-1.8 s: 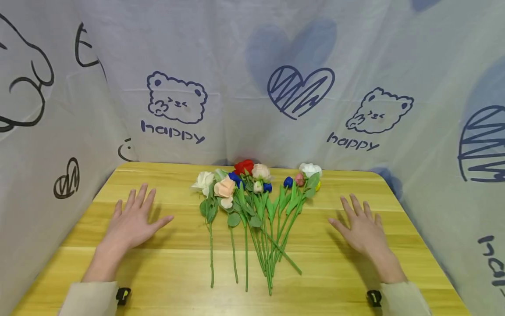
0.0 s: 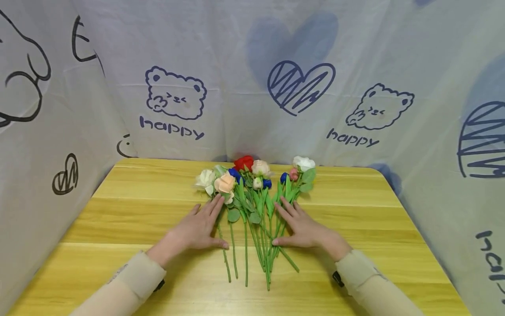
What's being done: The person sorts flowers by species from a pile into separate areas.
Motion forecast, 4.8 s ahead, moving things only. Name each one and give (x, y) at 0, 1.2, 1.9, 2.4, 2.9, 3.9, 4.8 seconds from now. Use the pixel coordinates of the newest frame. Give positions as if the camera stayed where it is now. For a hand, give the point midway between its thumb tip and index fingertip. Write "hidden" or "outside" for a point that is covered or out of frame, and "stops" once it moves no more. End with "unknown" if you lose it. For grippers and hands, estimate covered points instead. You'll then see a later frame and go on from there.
bunch of artificial flowers: (251, 204) (225, 203) (195, 199) (165, 199) (141, 199) (133, 194) (133, 194)
white rose: (291, 197) (251, 194) (224, 190) (196, 190) (171, 190) stops
pink tulip: (285, 205) hidden hidden hidden hidden (162, 208) (162, 208)
left hand: (227, 217) (213, 223) (185, 219) (156, 220) (131, 222) (144, 209) (172, 192)
right hand: (271, 218) (224, 228) (193, 226) (162, 226) unknown

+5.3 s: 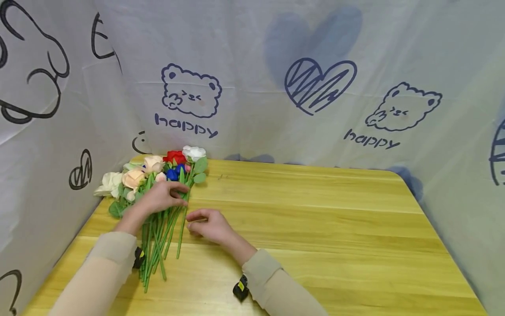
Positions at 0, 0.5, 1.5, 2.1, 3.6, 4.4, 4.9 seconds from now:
white rose: (188, 193) (190, 193) (197, 187) (204, 186) (359, 197) (397, 207) (397, 204)
left hand: (191, 195) (195, 196) (199, 191) (205, 188) (185, 212) stops
right hand: (189, 219) (188, 221) (192, 217) (202, 215) (349, 225) (391, 232) (394, 230)

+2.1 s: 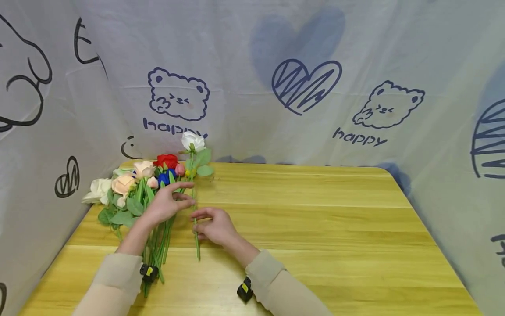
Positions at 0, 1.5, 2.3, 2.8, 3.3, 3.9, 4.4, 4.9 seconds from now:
white rose: (194, 189) (347, 194) (385, 203) (385, 200) (384, 201) stops
pink tulip: (168, 209) (168, 209) (168, 209) (176, 205) (179, 205) (178, 205) (174, 194) (196, 181)
left hand: (196, 191) (176, 216) (177, 218) (177, 217) (178, 218) (176, 215) (177, 203) (198, 187)
right hand: (193, 218) (339, 222) (380, 227) (383, 225) (382, 224) (381, 223) (375, 212) (337, 196)

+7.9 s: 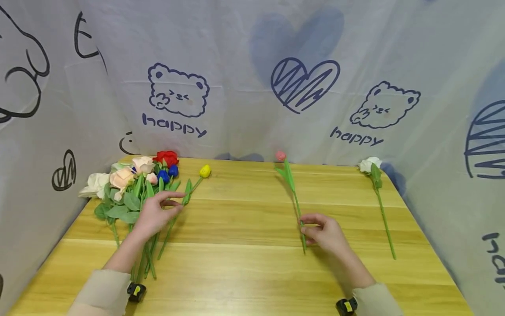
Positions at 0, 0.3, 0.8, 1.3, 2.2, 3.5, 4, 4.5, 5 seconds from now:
yellow tulip: (181, 207) (181, 207) (181, 207) (180, 208) (184, 207) (195, 181) (224, 175) (242, 177) (247, 180)
left hand: (186, 198) (180, 205) (180, 212) (181, 216) (179, 215) (195, 188) (223, 183) (242, 186) (246, 188)
right hand: (297, 220) (299, 224) (297, 227) (296, 228) (297, 227) (282, 204) (256, 207) (244, 212) (247, 213)

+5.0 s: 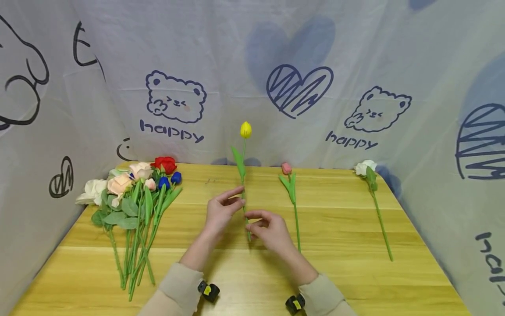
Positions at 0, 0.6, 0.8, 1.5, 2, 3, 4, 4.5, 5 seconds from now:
yellow tulip: (244, 183) (251, 174) (263, 176) (286, 194) (293, 202) (287, 202) (285, 207) stops
blue tulip: (161, 211) (161, 211) (161, 211) (161, 211) (161, 211) (160, 210) (166, 213) (171, 199) (204, 179)
left hand: (243, 192) (240, 189) (227, 190) (178, 204) (163, 225) (162, 230) (163, 231) (169, 216) (206, 192)
right hand: (245, 216) (254, 213) (265, 213) (290, 222) (295, 227) (291, 228) (291, 229) (296, 215) (277, 206)

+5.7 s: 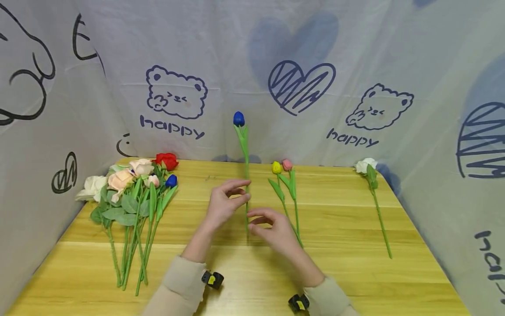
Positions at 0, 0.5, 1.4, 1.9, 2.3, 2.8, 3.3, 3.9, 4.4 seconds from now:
blue tulip: (248, 174) (250, 176) (264, 170) (290, 176) (303, 186) (308, 199) (306, 199) stops
blue tulip: (158, 217) (158, 217) (158, 217) (158, 217) (158, 217) (158, 217) (158, 216) (164, 215) (169, 216)
left hand: (248, 188) (251, 191) (243, 187) (208, 188) (178, 201) (163, 225) (164, 232) stops
right hand: (247, 217) (247, 217) (262, 213) (286, 214) (299, 217) (305, 229) (303, 227) (298, 228) (297, 228)

